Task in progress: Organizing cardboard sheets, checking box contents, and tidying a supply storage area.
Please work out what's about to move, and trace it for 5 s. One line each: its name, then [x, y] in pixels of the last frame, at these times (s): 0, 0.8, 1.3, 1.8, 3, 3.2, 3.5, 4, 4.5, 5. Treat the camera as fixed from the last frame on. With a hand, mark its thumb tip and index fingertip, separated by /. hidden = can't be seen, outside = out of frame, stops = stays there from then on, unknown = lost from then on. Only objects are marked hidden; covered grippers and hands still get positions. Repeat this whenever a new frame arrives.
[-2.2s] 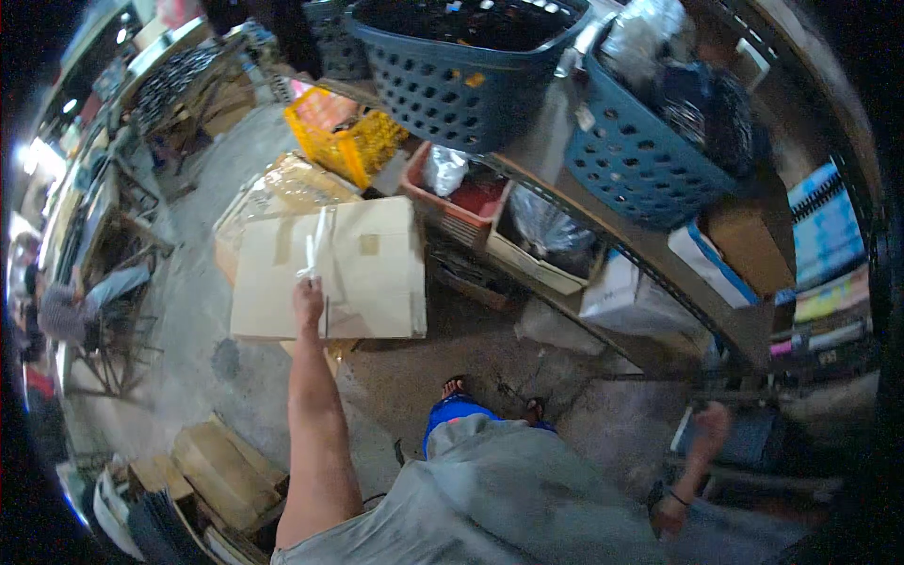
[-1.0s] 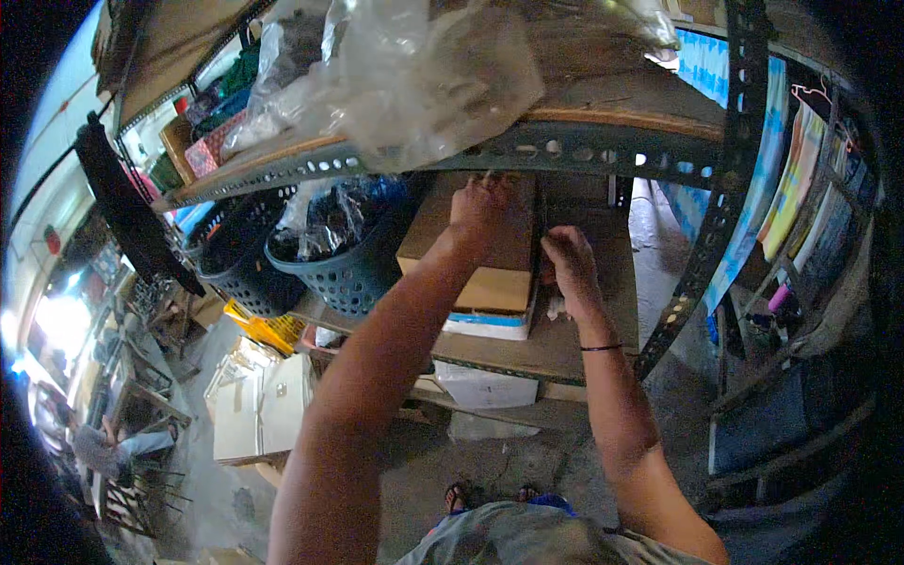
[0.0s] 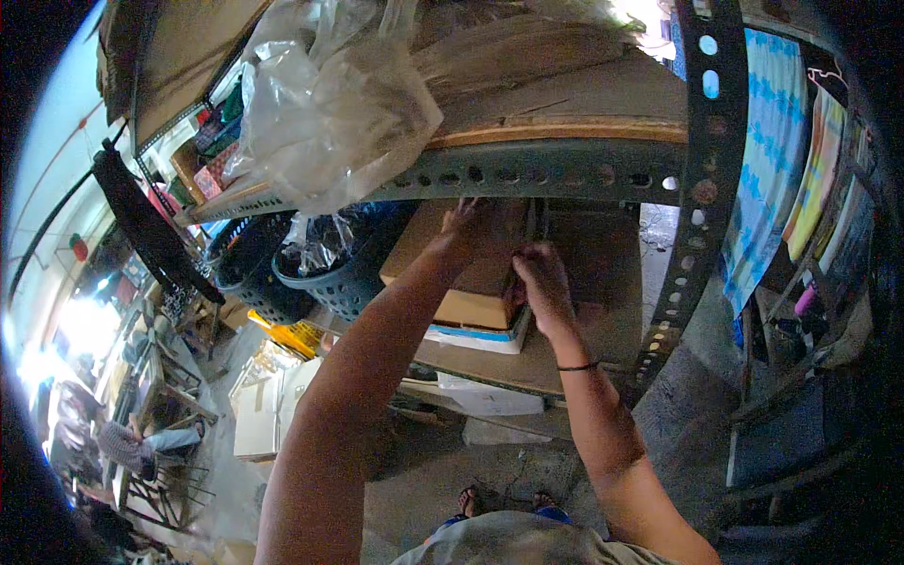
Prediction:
brown cardboard box with lid: [466, 266] [464, 267] [459, 270] [468, 273] [607, 198] [614, 199] [566, 237] [527, 308] [560, 288] [525, 262]
left hand: [514, 238]/[508, 200] [522, 213]/[505, 189] [526, 218]/[519, 192] [472, 253]/[479, 220] [467, 357]/[456, 325] [472, 360]/[458, 325] [467, 377]/[440, 317] [443, 388]/[384, 352] [462, 368]/[459, 339] [450, 357]/[442, 335]
right hand: [520, 258]/[528, 255] [511, 211]/[519, 195] [504, 210]/[508, 189] [527, 227]/[532, 215] [633, 197]/[645, 202] [630, 212]/[644, 210] [570, 286]/[587, 282] [473, 430]/[484, 406] [526, 393]/[544, 368] [495, 345]/[497, 328]

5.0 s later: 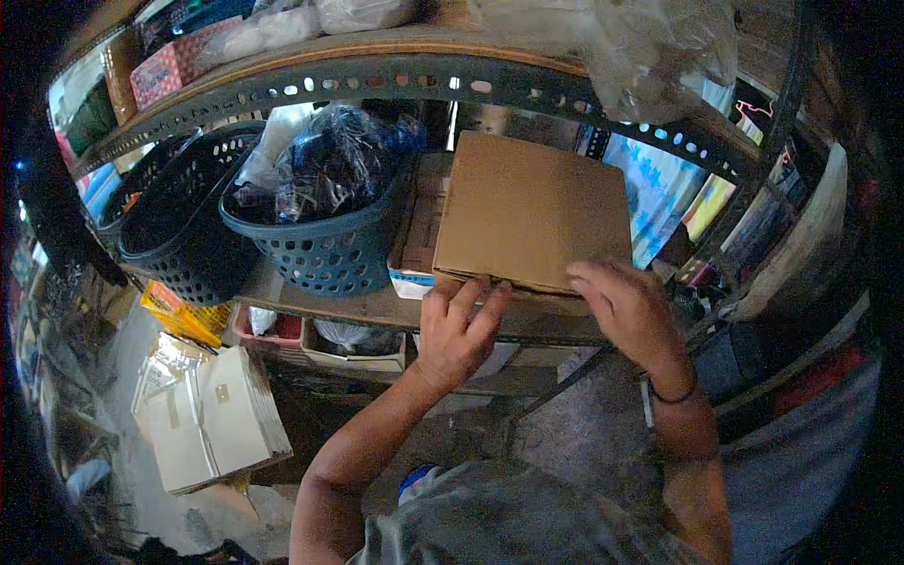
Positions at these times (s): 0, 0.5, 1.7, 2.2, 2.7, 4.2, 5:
brown cardboard box with lid: [534, 219] [529, 218] [531, 232] [540, 233] [533, 223] [531, 246] [531, 246]
left hand: [493, 313]/[506, 287] [494, 304]/[504, 282] [491, 315]/[495, 299] [494, 313]/[495, 291] [501, 300]/[503, 281] [517, 168]/[511, 164] [493, 156]/[475, 130]
right hand: [580, 286]/[581, 270] [558, 279]/[560, 261] [591, 189]/[574, 164] [602, 194]/[589, 171] [605, 197]/[585, 150] [543, 147]/[533, 151] [557, 132]/[545, 126]

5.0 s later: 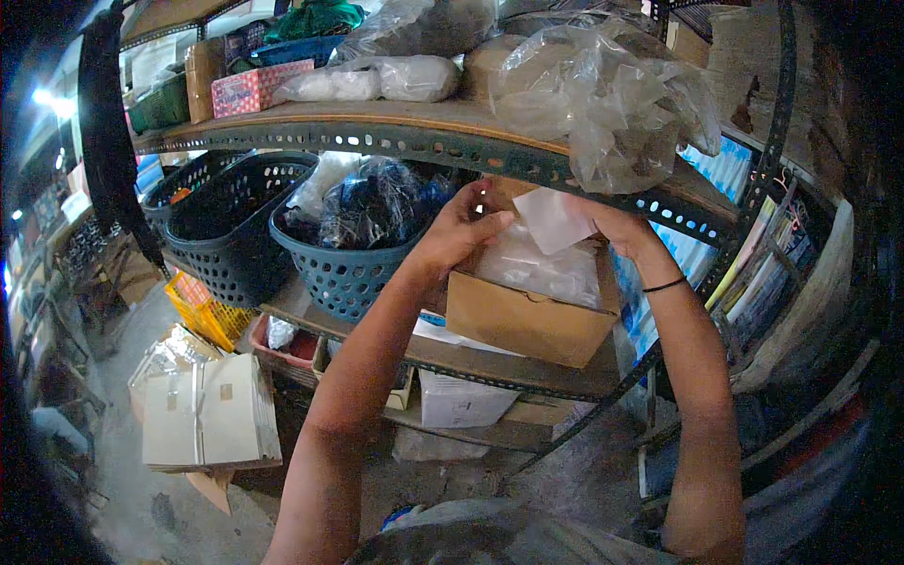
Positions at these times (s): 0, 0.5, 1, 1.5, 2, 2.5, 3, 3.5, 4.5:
small translucent plastic bag: [554, 220] [547, 228] [548, 228] [531, 227] [539, 230] [552, 212] hidden hidden hidden
left hand: [509, 217]/[498, 193] [510, 218]/[506, 217] [549, 266]/[520, 187] [496, 209]/[493, 214] [499, 209]/[494, 216] [517, 271]/[507, 270] [516, 273]/[501, 269] [481, 257]/[466, 238] [487, 274]/[474, 249]
right hand: [566, 200]/[558, 195] [555, 200]/[543, 209] [549, 200]/[533, 203] [555, 211]/[546, 212] [564, 201]/[551, 208] [584, 215]/[575, 203] [560, 264]/[551, 255] [558, 297]/[550, 272] [603, 308]/[621, 297]

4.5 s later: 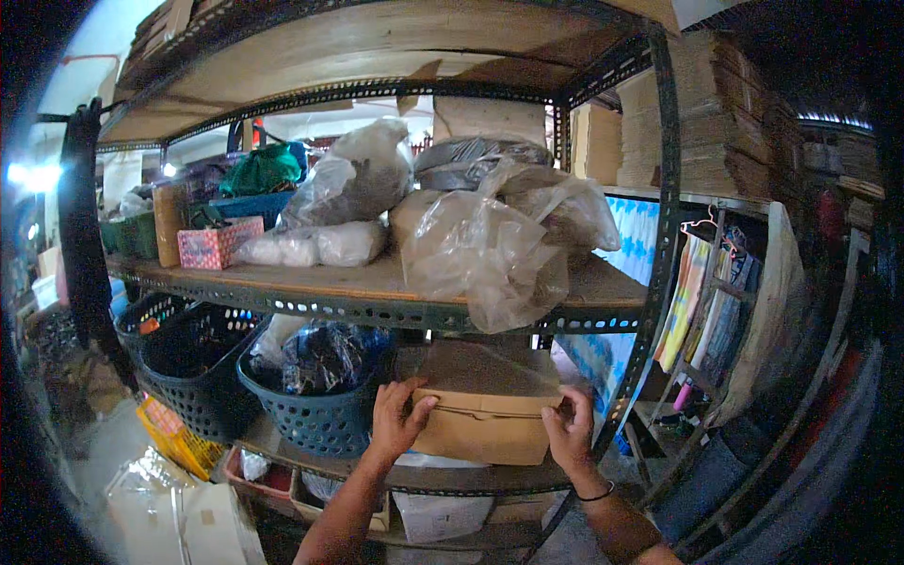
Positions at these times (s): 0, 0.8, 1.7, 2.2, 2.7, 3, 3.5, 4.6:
tied bundle of flattened cardboard: [177, 527] [177, 527] [177, 527] [177, 527] [177, 527] [177, 527] [177, 527] [154, 541]
brown cardboard box with lid: [483, 404] [480, 405] [445, 362] [415, 388] [415, 388] [415, 388] hidden hidden
left hand: [435, 402]/[420, 383] [432, 422]/[407, 392] [437, 437]/[433, 412] outside/[391, 564] outside unknown
right hand: [548, 409]/[563, 395] [540, 438]/[566, 408] [502, 393]/[516, 373] [352, 370]/[342, 336] [372, 471]/[370, 472] outside [191, 557]/[199, 557] [147, 519]/[161, 533]

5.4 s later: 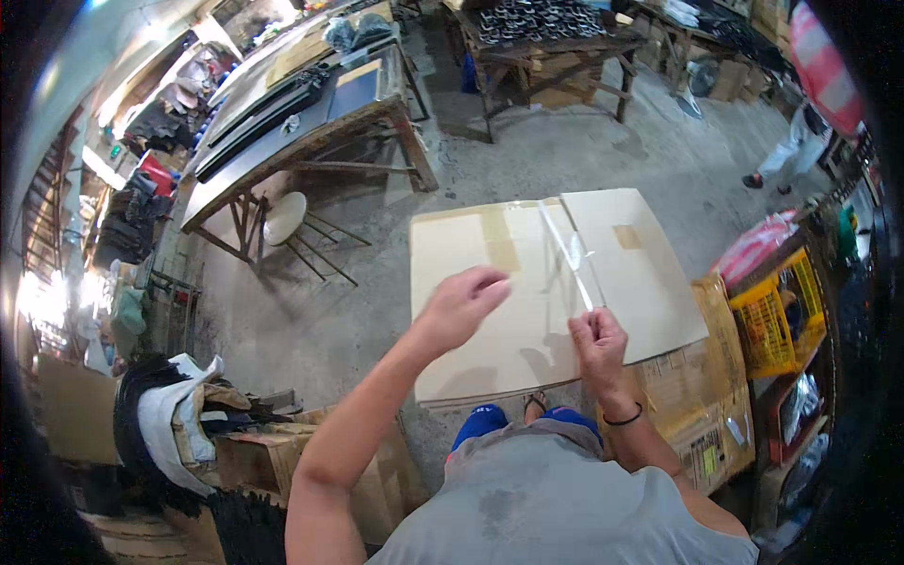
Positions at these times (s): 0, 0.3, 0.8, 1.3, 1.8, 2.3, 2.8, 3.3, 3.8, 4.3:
tied bundle of flattened cardboard: [551, 294] [461, 241] [441, 168] [508, 140] [529, 133] [507, 132] [503, 120] [524, 118] [573, 109] [634, 100]
left hand: [504, 287]/[503, 283] [483, 181]/[487, 197] [453, 133]/[455, 140] [516, 125]/[518, 137] [566, 121]/[568, 135] [551, 103]/[556, 118] [534, 109]/[536, 118] [547, 117]/[542, 125] [590, 114]/[585, 121] [649, 110]/[642, 115]
right hand: [572, 320]/[580, 329] [484, 264]/[494, 266] [565, 228]/[572, 221] [619, 263]/[607, 274] [656, 214]/[658, 224] [599, 151]/[605, 163] [583, 200]/[585, 217] [577, 213]/[574, 232] [597, 262]/[592, 273] [644, 270]/[643, 272]

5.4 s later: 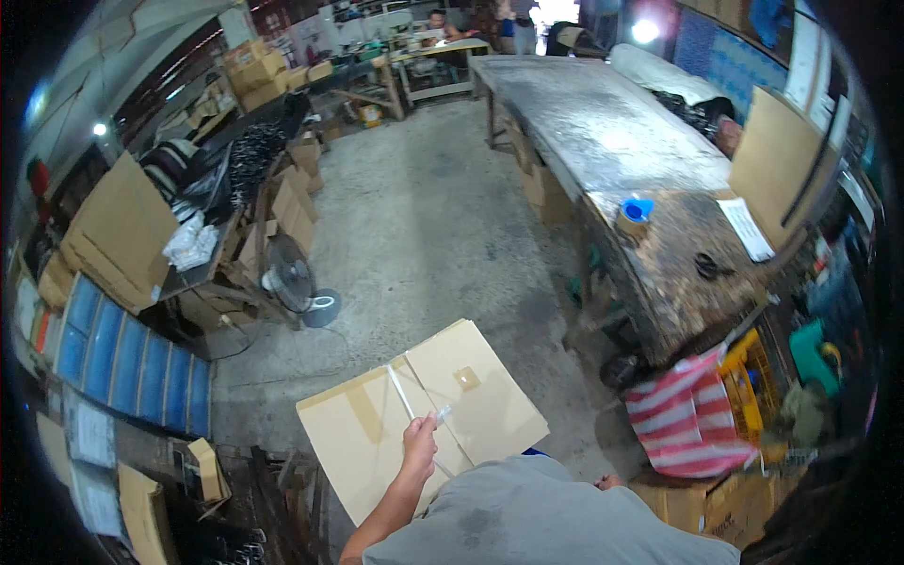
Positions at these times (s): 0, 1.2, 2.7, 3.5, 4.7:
tied bundle of flattened cardboard: [421, 417] [415, 182] [476, 64] [511, 56] [512, 53]
left hand: [432, 409]/[435, 422] [437, 186]/[437, 194] [485, 48]/[487, 52] [511, 34]/[521, 43] [519, 49]/[523, 55]
right hand: [596, 476]/[598, 481] [539, 311]/[543, 319] [523, 81]/[525, 87] [535, 80]/[538, 86] [529, 47]/[529, 50]

